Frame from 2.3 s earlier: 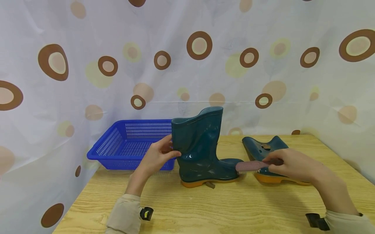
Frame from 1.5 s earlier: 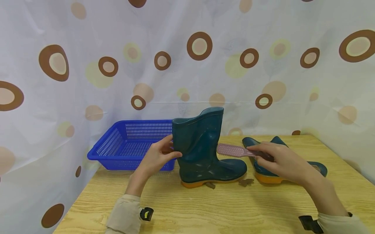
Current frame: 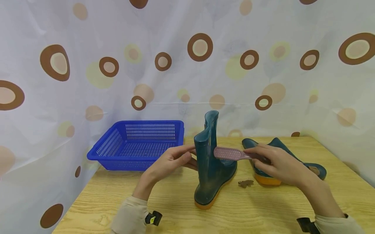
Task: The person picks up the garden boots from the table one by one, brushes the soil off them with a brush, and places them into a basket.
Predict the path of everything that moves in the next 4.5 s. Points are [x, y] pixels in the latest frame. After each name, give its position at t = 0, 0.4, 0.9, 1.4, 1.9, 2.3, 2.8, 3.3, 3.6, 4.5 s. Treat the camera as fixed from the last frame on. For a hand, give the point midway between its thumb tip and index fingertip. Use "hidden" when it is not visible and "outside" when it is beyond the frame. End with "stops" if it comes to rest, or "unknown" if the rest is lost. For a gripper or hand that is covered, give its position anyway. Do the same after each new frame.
teal rubber boot with yellow sole: [211, 164] [219, 167] [216, 168] [217, 167] [222, 168] [228, 168] [235, 168] [235, 167] [234, 167] [228, 167]
pink scrubbing brush: [240, 155] [242, 157] [243, 156] [245, 156] [249, 156] [260, 154] [287, 154] [294, 150] [296, 145] [287, 126]
left hand: [202, 149] [215, 152] [209, 153] [215, 146] [220, 139] [228, 139] [226, 136] [220, 136] [218, 137] [215, 139]
right hand: [250, 155] [252, 156] [254, 156] [256, 156] [259, 155] [266, 153] [274, 155] [281, 150] [281, 142] [294, 131]

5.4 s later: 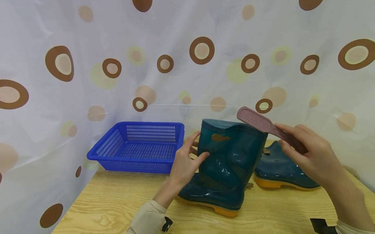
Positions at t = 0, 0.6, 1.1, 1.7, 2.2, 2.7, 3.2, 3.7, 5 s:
pink scrubbing brush: [270, 128] [251, 135] [247, 136] [247, 138] [246, 138] [245, 144] [245, 149] [243, 144] [245, 143]
right hand: [277, 135] [260, 142] [258, 143] [257, 145] [256, 145] [253, 149] [254, 153] [252, 149] [253, 149]

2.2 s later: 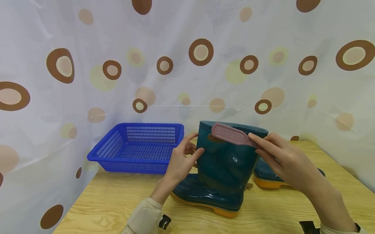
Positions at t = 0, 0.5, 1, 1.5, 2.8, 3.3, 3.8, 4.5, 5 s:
pink scrubbing brush: [244, 138] [244, 144] [244, 149] [242, 144] [243, 143] [243, 149] [243, 151] [243, 146] [243, 155]
right hand: [255, 145] [252, 149] [252, 153] [250, 150] [252, 149] [249, 152] [250, 154] [251, 150] [250, 157]

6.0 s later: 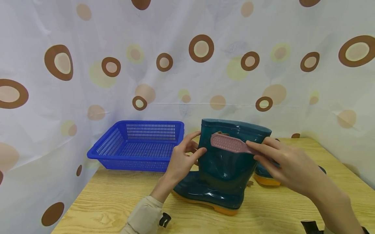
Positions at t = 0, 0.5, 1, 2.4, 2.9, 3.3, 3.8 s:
teal rubber boot with yellow sole: [224, 168] [224, 168] [224, 168] [231, 146] [235, 142] [245, 150] [250, 137]
pink scrubbing brush: [244, 147] [242, 155] [242, 151] [263, 178] [270, 179] [273, 179] [273, 174]
left hand: [207, 140] [207, 140] [207, 140] [210, 124] [215, 120] [225, 126] [227, 112]
right hand: [251, 151] [249, 156] [248, 155] [271, 176] [277, 176] [281, 176] [283, 170]

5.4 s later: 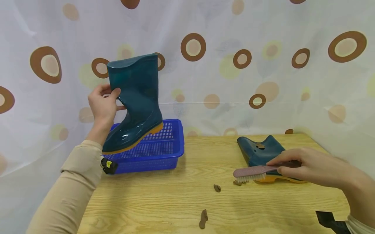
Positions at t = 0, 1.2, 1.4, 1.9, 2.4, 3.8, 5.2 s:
teal rubber boot with yellow sole: [137, 106] [126, 113] [124, 118] [119, 125] [121, 126] [123, 128] [126, 127]
pink scrubbing brush: [264, 169] [264, 169] [263, 169] [262, 169] [262, 169] [263, 169] [271, 157]
left hand: [126, 88] [114, 100] [115, 104] [113, 113] [113, 113] [122, 116] [195, 123]
right hand: [273, 165] [271, 165] [271, 165] [270, 165] [270, 165] [270, 165] [280, 156]

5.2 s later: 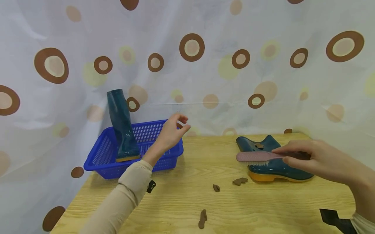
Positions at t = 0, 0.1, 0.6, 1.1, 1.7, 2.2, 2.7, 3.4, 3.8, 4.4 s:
teal rubber boot with yellow sole: [269, 161] [269, 161] [269, 161] [269, 161] [269, 161] [269, 161] [271, 157] [274, 152] [277, 145] [273, 136]
pink scrubbing brush: [270, 156] [270, 155] [276, 154] [278, 153] [281, 152] [280, 152] [282, 151] [283, 150] [282, 151] [281, 146]
left hand: [193, 122] [199, 123] [214, 127] [230, 137] [243, 146] [247, 153] unknown
right hand: [279, 155] [280, 155] [285, 153] [287, 152] [289, 151] [291, 151] [292, 151] [292, 151] [291, 151] [290, 147]

